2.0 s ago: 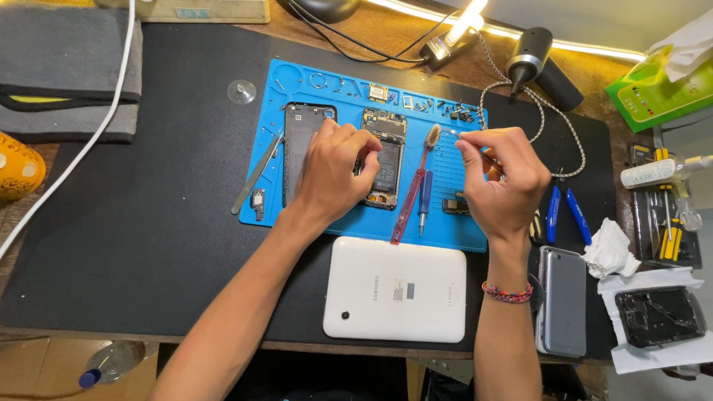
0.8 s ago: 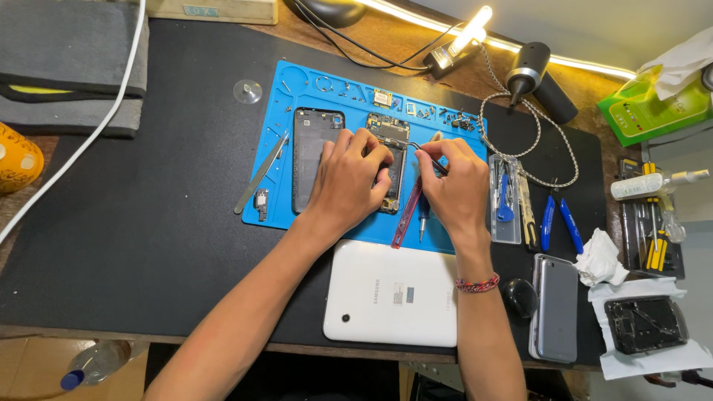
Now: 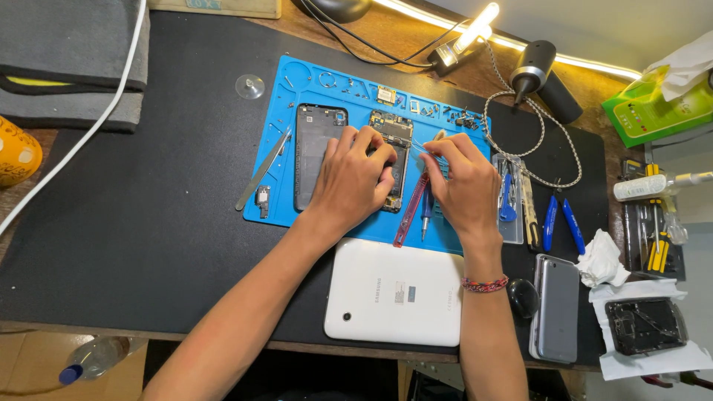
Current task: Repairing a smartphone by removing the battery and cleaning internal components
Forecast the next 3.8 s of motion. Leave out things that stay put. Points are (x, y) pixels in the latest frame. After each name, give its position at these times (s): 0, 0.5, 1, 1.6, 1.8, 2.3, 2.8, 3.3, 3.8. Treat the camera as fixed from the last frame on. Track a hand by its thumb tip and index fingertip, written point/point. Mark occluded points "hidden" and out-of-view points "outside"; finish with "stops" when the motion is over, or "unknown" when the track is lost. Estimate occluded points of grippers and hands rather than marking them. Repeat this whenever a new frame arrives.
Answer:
curved metal tweezers: (435, 158) (432, 158) (434, 159) (434, 159) (436, 160) (431, 160) (451, 145) (460, 159) (514, 149)
right hand: (422, 151)/(427, 150) (421, 154)/(424, 153) (422, 151)/(425, 150) (424, 151)/(425, 151) (424, 151)/(425, 152) (421, 151)/(422, 154) (441, 139)/(438, 144) (447, 146)/(449, 144) (512, 142)/(513, 139)

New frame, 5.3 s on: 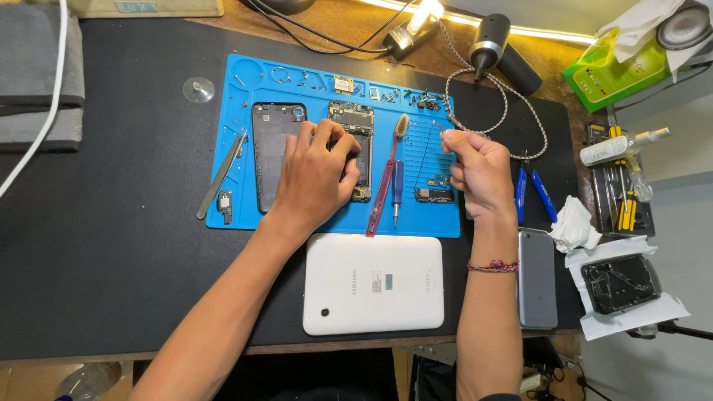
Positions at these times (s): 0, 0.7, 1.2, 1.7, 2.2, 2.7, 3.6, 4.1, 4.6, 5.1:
curved metal tweezers: (457, 144) (444, 141) (448, 150) (441, 156) (446, 155) (446, 156) (407, 154) (394, 139) (388, 140) (389, 155)
left hand: (348, 162)/(353, 155) (348, 162)/(352, 155) (348, 162)/(352, 154) (348, 162)/(352, 154) (347, 163)/(351, 155) (347, 162)/(351, 155) (313, 143)/(328, 137) (339, 161)/(340, 137) (339, 161)/(337, 136) (313, 146)/(330, 129)
right hand: (445, 130)/(440, 144) (438, 137)/(436, 149) (433, 143)/(433, 141) (426, 152)/(427, 149) (433, 152)/(432, 148) (434, 152)/(433, 148) (386, 147)/(387, 135) (392, 138)/(387, 126) (388, 138)/(382, 133) (383, 158)/(381, 151)

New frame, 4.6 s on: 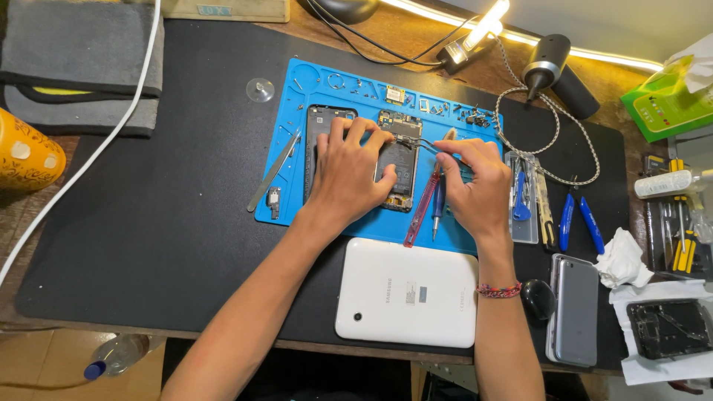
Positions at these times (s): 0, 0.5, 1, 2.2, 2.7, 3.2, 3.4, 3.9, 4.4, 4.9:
black phone battery: (399, 167) (399, 167) (399, 167) (399, 167) (400, 165) (400, 163) (401, 160) (406, 153) (412, 127) (412, 131)
curved metal tweezers: (440, 153) (441, 168) (441, 201) (416, 210) (416, 208) (425, 206) (434, 213) (458, 194) (470, 172) (476, 170)
left hand: (387, 169)/(388, 144) (363, 153)/(382, 137) (362, 153)/(373, 139) (374, 197)/(388, 136) (372, 198)/(390, 139) (377, 184)/(392, 158) (381, 177)/(386, 175) (392, 154)/(396, 159) (390, 125)/(385, 118) (388, 130)/(388, 112)
right hand: (440, 151)/(435, 145) (434, 170)/(433, 163) (419, 195)/(419, 196) (415, 213)/(417, 220) (407, 206)/(411, 217) (419, 202)/(417, 207) (419, 202)/(423, 207) (451, 187)/(454, 177) (471, 178)/(473, 162) (480, 178)/(482, 155)

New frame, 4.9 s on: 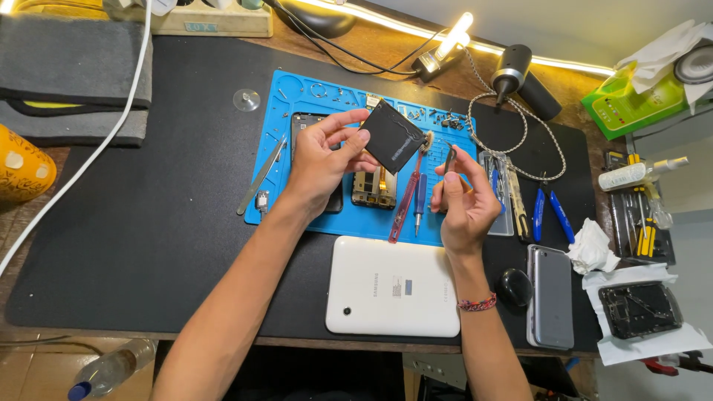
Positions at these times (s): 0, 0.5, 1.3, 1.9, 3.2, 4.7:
black phone battery: (391, 136) (437, 171) (482, 151) (474, 160) (464, 159) (456, 161)
curved metal tweezers: (449, 167) (496, 173) (527, 154) (510, 158) (498, 164) (355, 183)
left hand: (367, 133)/(366, 116) (420, 181)/(427, 180) (460, 185)/(477, 118) (460, 186)/(458, 136) (447, 184)/(447, 136) (293, 150)/(293, 131)
right hand: (453, 174)/(454, 153) (479, 169)/(462, 179) (501, 151)/(499, 149) (490, 160)/(491, 157) (489, 167)/(481, 160) (335, 184)/(344, 185)

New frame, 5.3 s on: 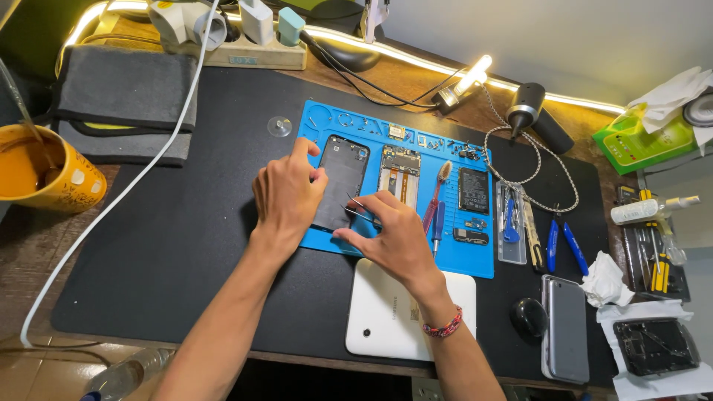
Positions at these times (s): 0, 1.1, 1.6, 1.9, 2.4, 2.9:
curved metal tweezers: (364, 214) (385, 191) (372, 191) (366, 188) (349, 189) (351, 194)
black phone back cover: (340, 184) (344, 166) (334, 171) (327, 168) (316, 171) (316, 172)
left hand: (317, 173)/(313, 157) (318, 156)/(307, 149) (293, 172)/(292, 156) (267, 162)/(264, 152) (297, 161)/(293, 154) (291, 159)/(292, 150)
right hand: (338, 230)/(348, 205) (354, 199)/(360, 184) (342, 200)/(348, 186) (338, 198)/(341, 183) (321, 198)/(326, 184) (325, 199)/(329, 184)

